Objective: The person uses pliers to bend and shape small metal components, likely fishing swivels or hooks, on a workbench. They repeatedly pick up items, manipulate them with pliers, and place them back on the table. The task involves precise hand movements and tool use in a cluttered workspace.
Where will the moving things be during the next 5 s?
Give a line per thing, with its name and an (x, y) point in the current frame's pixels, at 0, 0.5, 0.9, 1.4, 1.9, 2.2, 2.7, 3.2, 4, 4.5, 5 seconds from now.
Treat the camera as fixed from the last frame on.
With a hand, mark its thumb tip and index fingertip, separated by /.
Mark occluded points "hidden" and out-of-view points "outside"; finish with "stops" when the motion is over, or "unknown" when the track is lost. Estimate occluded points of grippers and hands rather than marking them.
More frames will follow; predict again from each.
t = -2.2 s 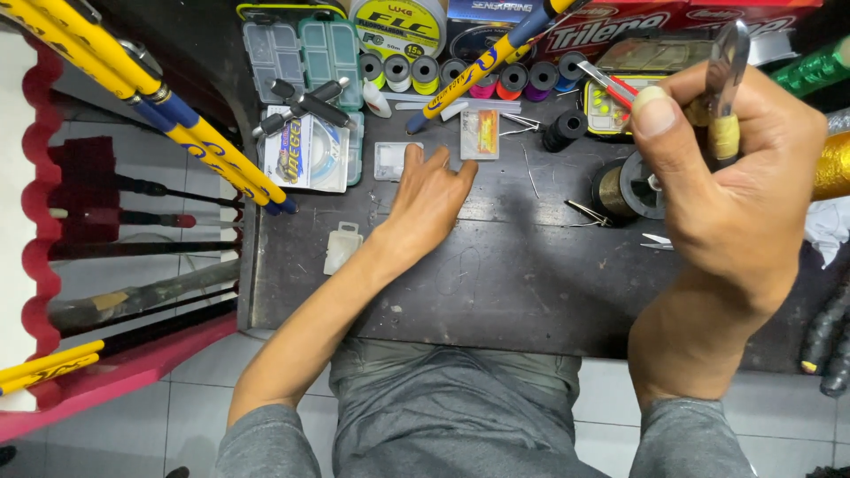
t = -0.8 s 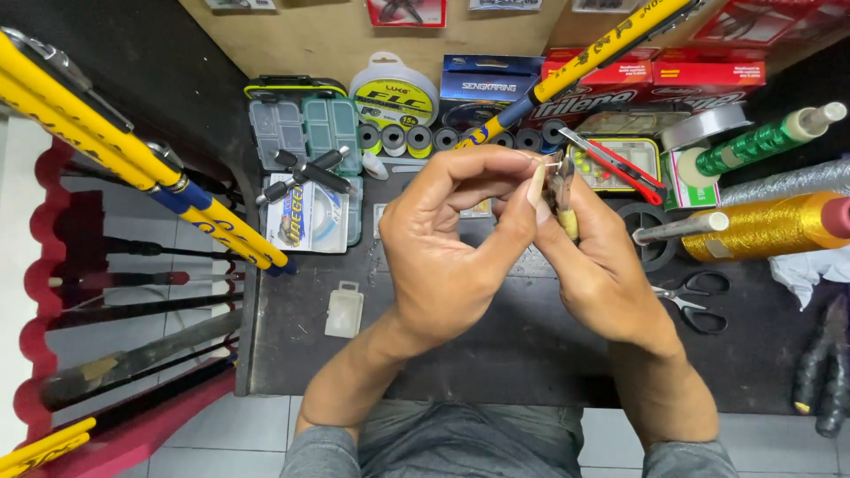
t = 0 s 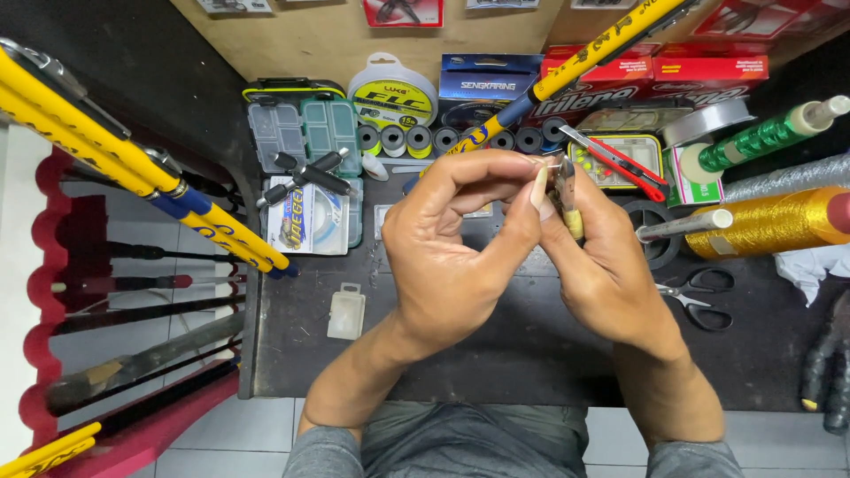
small pliers with black and yellow handles: (570, 206) (572, 208) (584, 214) (586, 210) (726, 183) (762, 199) (756, 211) (758, 212) (725, 210) (589, 210) (580, 210)
tiny metal fishing hook: (552, 166) (556, 167) (563, 176) (565, 174) (531, 193) hidden hidden hidden hidden hidden hidden
tiny metal fishing hook: hidden hidden hidden hidden hidden hidden hidden hidden (465, 219) (566, 170) (567, 169)
left hand: (538, 191)/(528, 168) (540, 195)/(526, 171) (550, 201)/(536, 178) (553, 203)/(539, 180) (520, 205)/(520, 190) (446, 241)/(452, 232) (430, 248)/(433, 239) (447, 250)/(449, 238) (463, 228)/(458, 214) (552, 200)/(521, 172) (551, 201)/(529, 173)
right hand: (536, 199)/(517, 195) (539, 196)/(514, 188) (543, 195)/(565, 242) (546, 198)/(579, 241) (643, 162)/(654, 207) (687, 170)/(698, 198) (677, 183)/(689, 203) (675, 186)/(690, 207) (636, 188)/(653, 216) (551, 211)/(528, 170) (544, 209)/(521, 160)

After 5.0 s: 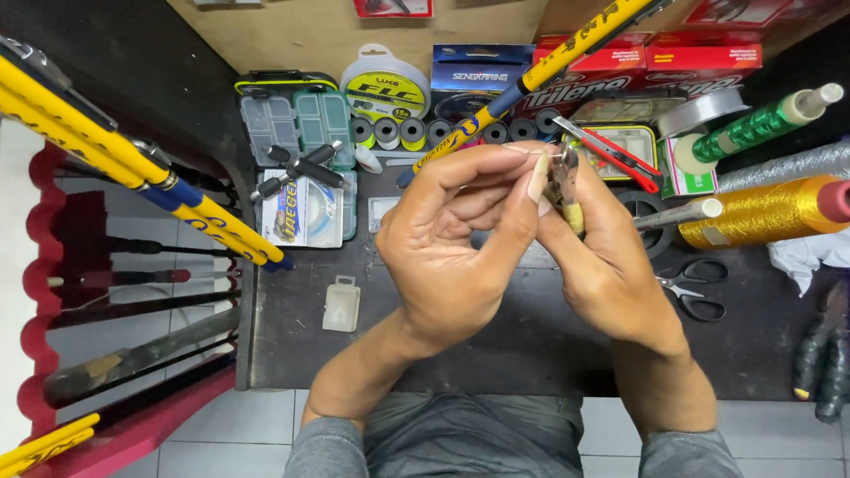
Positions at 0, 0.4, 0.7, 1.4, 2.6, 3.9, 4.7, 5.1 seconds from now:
small pliers with black and yellow handles: (568, 197) (572, 199) (573, 200) (578, 203) (708, 180) (743, 207) (644, 197) (568, 198)
tiny metal fishing hook: (552, 154) (556, 157) (558, 157) (560, 159) (540, 181) hidden hidden hidden
tiny metal fishing hook: hidden hidden hidden hidden hidden hidden (475, 178) (544, 155)
left hand: (537, 187)/(515, 159) (539, 188)/(522, 161) (540, 189)/(523, 162) (546, 192)/(524, 166) (525, 202)/(511, 181) (454, 243)/(454, 223) (472, 194)/(454, 174) (531, 187)/(499, 151)
right hand: (532, 196)/(510, 147) (533, 196)/(512, 166) (535, 197)/(512, 162) (543, 186)/(538, 212) (619, 162)/(641, 212) (656, 176)/(673, 207) (566, 190)/(580, 206) (530, 201)/(509, 156)

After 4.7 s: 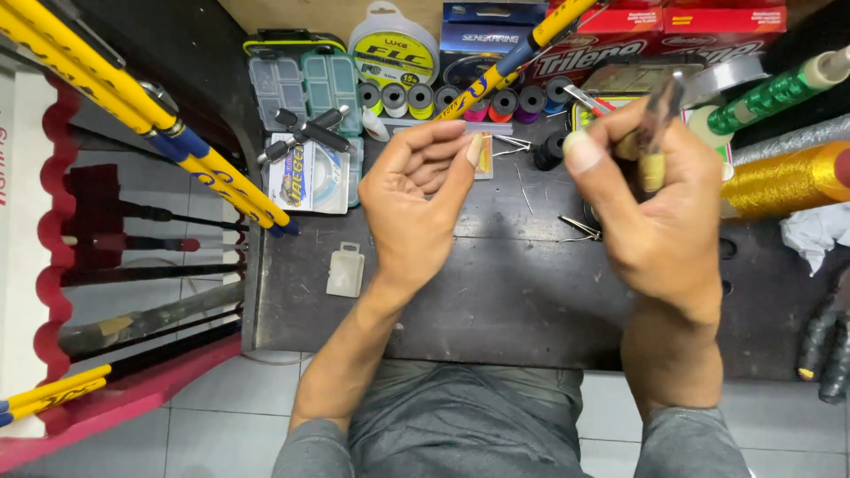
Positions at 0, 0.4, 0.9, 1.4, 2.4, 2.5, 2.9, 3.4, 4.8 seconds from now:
small pliers with black and yellow handles: (652, 149) (576, 130) (565, 121) (566, 126) (580, 138) (580, 140) (661, 108) (680, 214) (614, 330)
tiny metal fishing hook: (481, 134) (550, 96) (553, 98) (558, 105) (566, 114) (566, 115) (538, 114) hidden hidden
left hand: (478, 150)/(460, 130) (536, 130)/(505, 93) (537, 128)/(512, 95) (540, 132)/(515, 101) (550, 146)/(524, 113) (550, 144)/(525, 113) (529, 140)/(518, 115) (434, 208)/(442, 195) (436, 313)/(435, 311)
right hand: (573, 142)/(586, 160) (535, 152)/(516, 109) (532, 150)/(515, 108) (536, 151)/(518, 128) (545, 146)/(574, 193) (545, 145)/(575, 193) (603, 102)/(618, 149) (651, 154)/(664, 176) (603, 322)/(619, 298)

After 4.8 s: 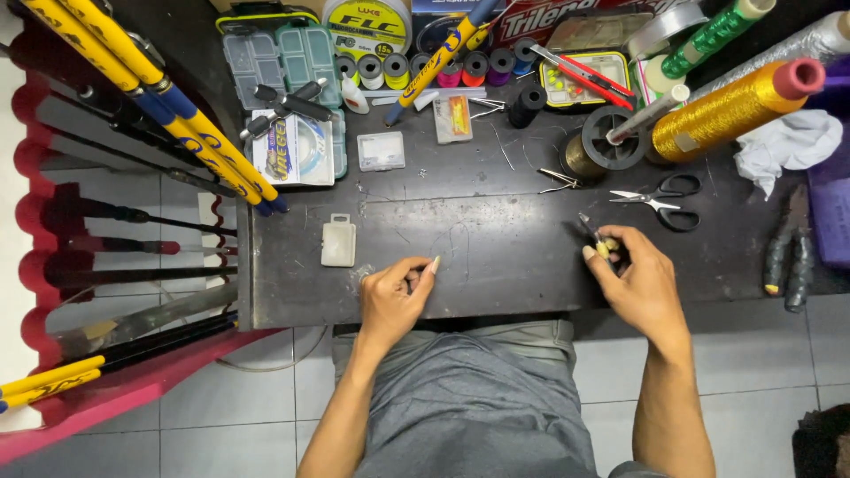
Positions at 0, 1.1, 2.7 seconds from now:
small pliers with black and yellow handles: (603, 247) (653, 192) (638, 180)
left hand: (432, 268)/(431, 267) (430, 264)/(428, 261) (462, 294)/(464, 291)
right hand: (590, 259)/(602, 236) (638, 194)/(658, 178) unknown

